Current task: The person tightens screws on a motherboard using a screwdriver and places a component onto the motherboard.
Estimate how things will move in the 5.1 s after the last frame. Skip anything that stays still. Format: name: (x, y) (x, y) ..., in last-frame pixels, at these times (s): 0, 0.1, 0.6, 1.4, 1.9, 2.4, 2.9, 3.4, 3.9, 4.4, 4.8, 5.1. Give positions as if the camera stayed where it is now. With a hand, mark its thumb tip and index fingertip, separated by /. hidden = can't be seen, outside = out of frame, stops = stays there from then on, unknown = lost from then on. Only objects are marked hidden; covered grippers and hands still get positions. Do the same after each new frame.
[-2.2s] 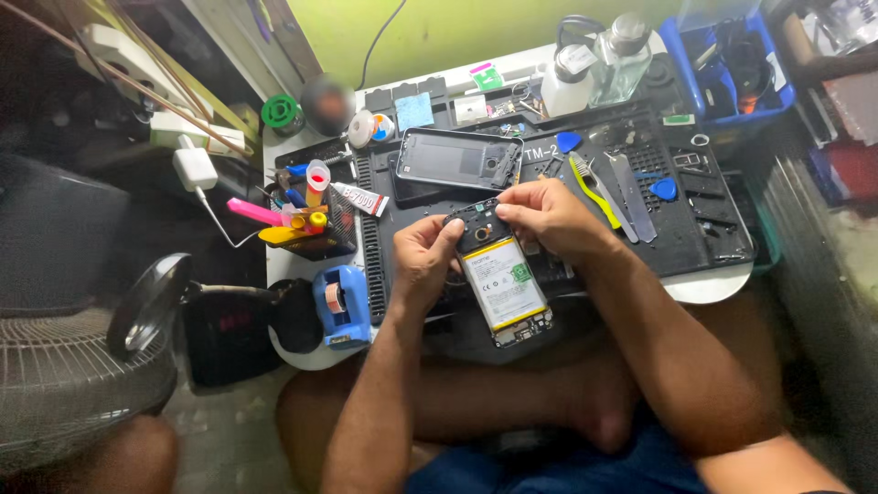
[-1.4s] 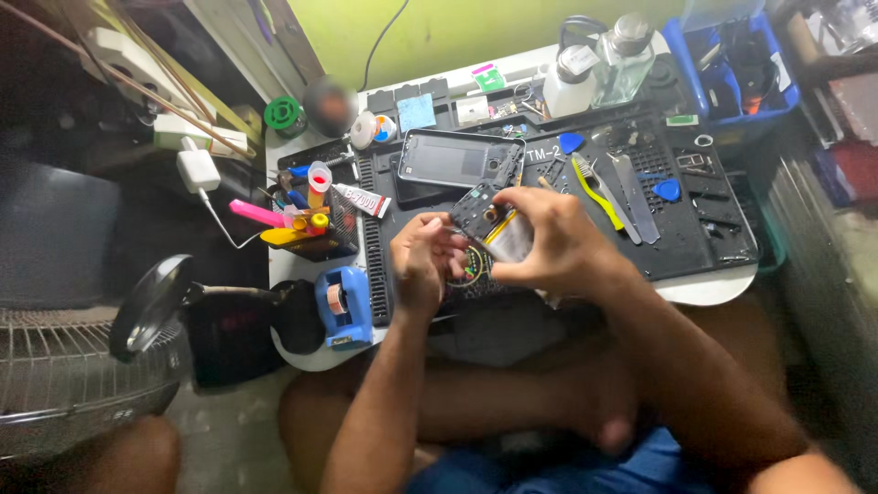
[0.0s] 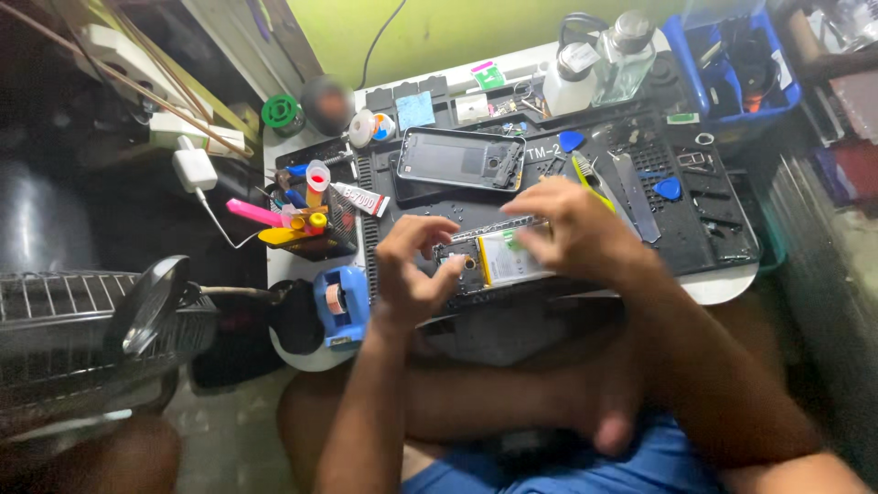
black precision screwdriver: hidden hidden (570, 218) (490, 173) (495, 194) (497, 196) (498, 196) (500, 195) (502, 195) (502, 195) (505, 196) (511, 201)
left hand: (467, 261)/(459, 235) (484, 282)/(473, 239) (506, 309)/(483, 227) (438, 243)/(435, 217) (468, 243)/(454, 220) (460, 239)/(456, 234) (461, 239)/(456, 237) (458, 240)/(455, 238) (458, 240)/(456, 239) (461, 239)/(456, 237) (464, 240)/(459, 233) (467, 249)/(462, 248)
right hand: (524, 242)/(510, 222) (566, 199)/(566, 186) (585, 237)/(585, 215) (477, 178)/(485, 167) (489, 193)/(498, 177) (492, 199)/(501, 182) (493, 198)/(502, 181) (494, 198)/(506, 182) (496, 198)/(506, 182) (494, 196)/(506, 178) (499, 193)/(510, 176) (483, 206)/(497, 190)

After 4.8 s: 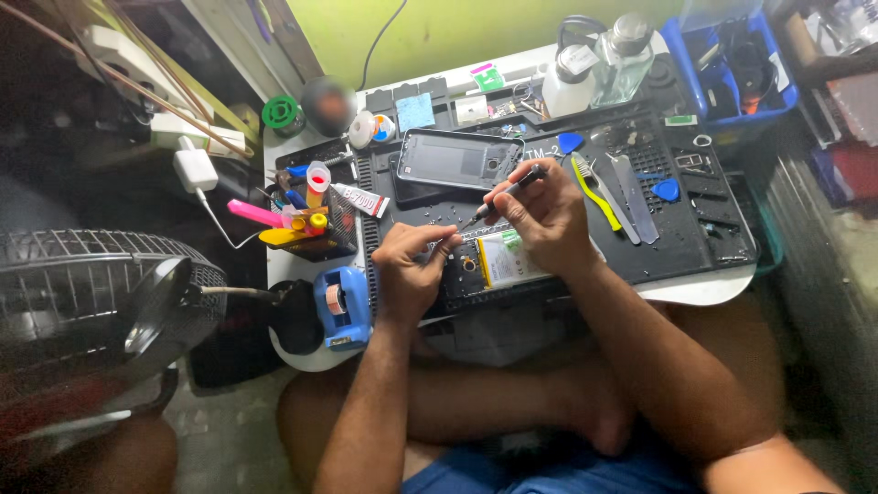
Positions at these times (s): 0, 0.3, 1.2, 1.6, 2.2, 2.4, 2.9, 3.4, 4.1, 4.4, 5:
black precision screwdriver: (503, 195) (509, 200) (498, 196) (492, 205) (471, 211) (466, 210) (474, 206) (473, 209) (489, 208) stops
left hand: (463, 239)/(458, 232) (466, 248)/(461, 247) (468, 246)/(463, 245) (467, 249)/(462, 249) (463, 249)/(460, 250) (463, 247)/(460, 250) (456, 247)/(458, 247) stops
right hand: (497, 192)/(509, 175) (482, 205)/(496, 189) (474, 211)/(488, 187) (464, 219)/(478, 204) (455, 218)/(458, 207) (455, 216)/(440, 194) (465, 216)/(457, 191) (466, 218)/(459, 201) (468, 204)/(488, 179) (463, 209)/(484, 183) (464, 211)/(486, 184)

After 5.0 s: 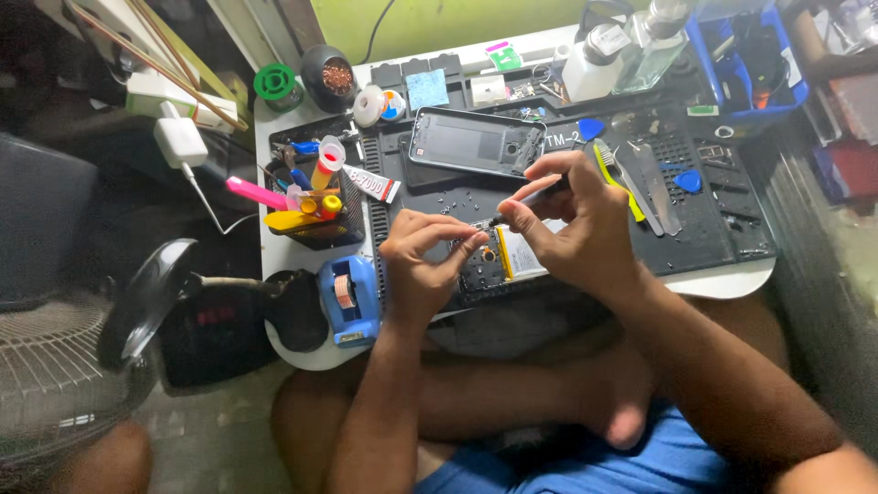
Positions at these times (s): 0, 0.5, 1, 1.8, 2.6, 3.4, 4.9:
black precision screwdriver: (527, 202) (549, 231) (528, 251) (516, 255) hidden hidden (510, 248)
left hand: (484, 238)/(476, 237) (503, 276)/(493, 241) (503, 279)/(484, 250) (503, 272)/(486, 264) stops
right hand: (498, 200)/(524, 171) (527, 236)/(528, 201) (514, 262)/(497, 231) (507, 264)/(498, 246) (503, 278)/(502, 258) (507, 272)/(507, 252) (512, 284)/(496, 232)

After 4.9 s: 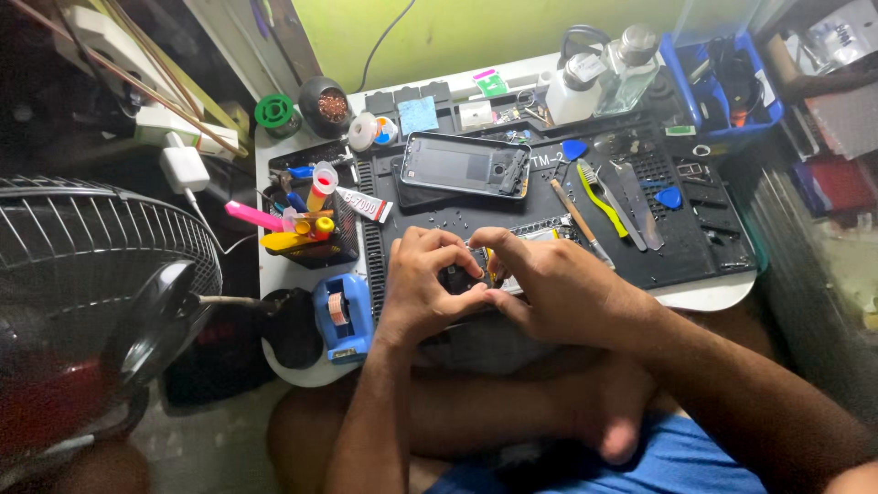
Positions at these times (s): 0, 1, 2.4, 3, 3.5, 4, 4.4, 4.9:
black precision screwdriver: (495, 265) (497, 264) (505, 203) (505, 203) (506, 204) (511, 208) (517, 228) (506, 238)
left hand: (493, 288)/(475, 279) (491, 288)/(475, 278) (459, 259)/(453, 262) (472, 256)/(461, 232) (464, 251)/(462, 246) (469, 251)/(468, 241) stops
right hand: (498, 300)/(482, 250) (495, 299)/(475, 241) (482, 205)/(491, 179) (492, 197)/(504, 167) (491, 196)/(505, 168) (494, 207)/(504, 177) (504, 237)/(495, 201) (494, 246)/(478, 216)

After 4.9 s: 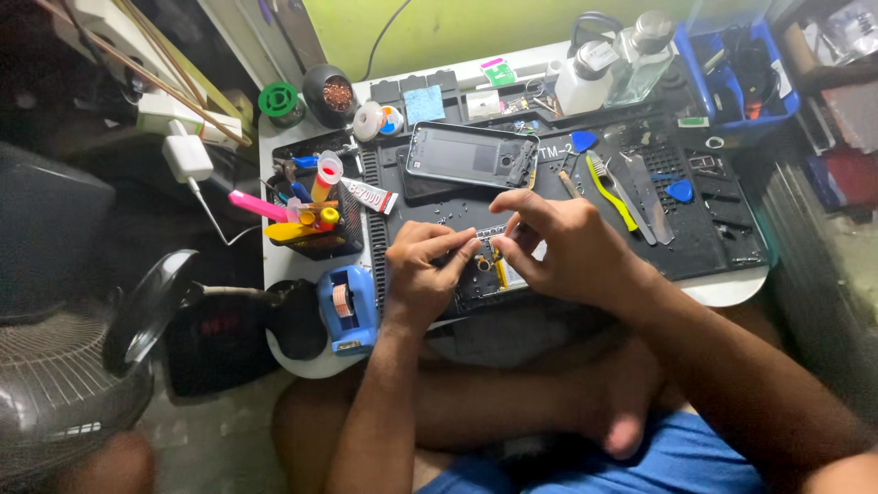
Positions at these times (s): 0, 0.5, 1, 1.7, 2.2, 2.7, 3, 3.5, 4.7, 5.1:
black precision screwdriver: (514, 231) (507, 238) (503, 237) (503, 237) (511, 217) (513, 212) (516, 210) (515, 209) (464, 214) (456, 213)
left hand: (479, 248)/(475, 240) (479, 247)/(478, 239) (479, 249)/(478, 242) (483, 251)/(476, 246) (484, 251)/(477, 246) (482, 249)/(475, 243) (482, 248)/(475, 242) (482, 246)/(474, 241) (421, 250)/(431, 207) (428, 242)/(425, 206)
right hand: (502, 238)/(486, 207) (492, 256)/(474, 215) (496, 255)/(485, 228) (494, 246)/(490, 222) (494, 223)/(499, 201) (496, 213)/(505, 190) (496, 209)/(507, 186) (494, 211)/(507, 189) (456, 223)/(450, 206) (459, 228)/(447, 208)

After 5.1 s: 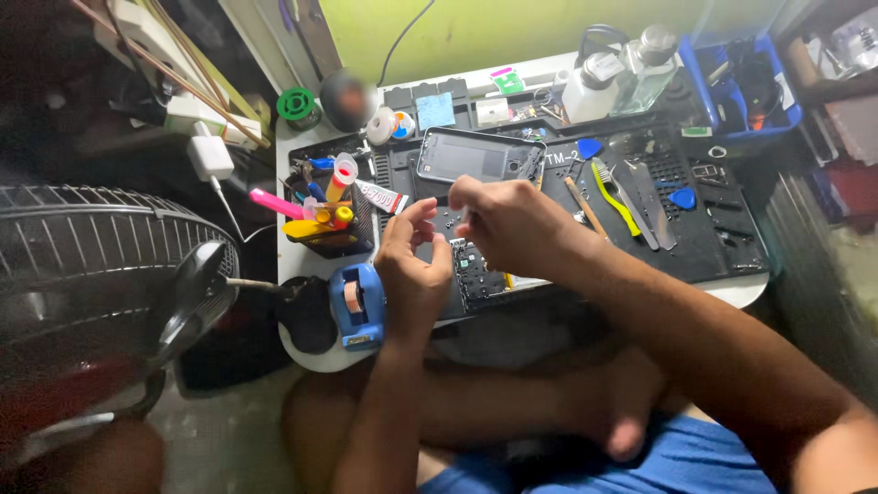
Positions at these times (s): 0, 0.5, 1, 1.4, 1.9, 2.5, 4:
opened phone with exposed battery and motherboard: (505, 279) (508, 275) (507, 278) (524, 262) stops
black precision screwdriver: (465, 214) (468, 216) (465, 216) (500, 164) (508, 180) (498, 191) (503, 191)
left hand: (438, 242)/(436, 207) (468, 254)/(461, 217) (468, 254)/(456, 218) (470, 253)/(444, 212) (469, 253)/(444, 217) (467, 241)/(456, 214) (461, 240)/(461, 237)
right hand: (467, 228)/(456, 209) (462, 226)/(455, 206) (465, 231)/(454, 211) (490, 174)/(491, 140) (490, 188)/(494, 157) stops

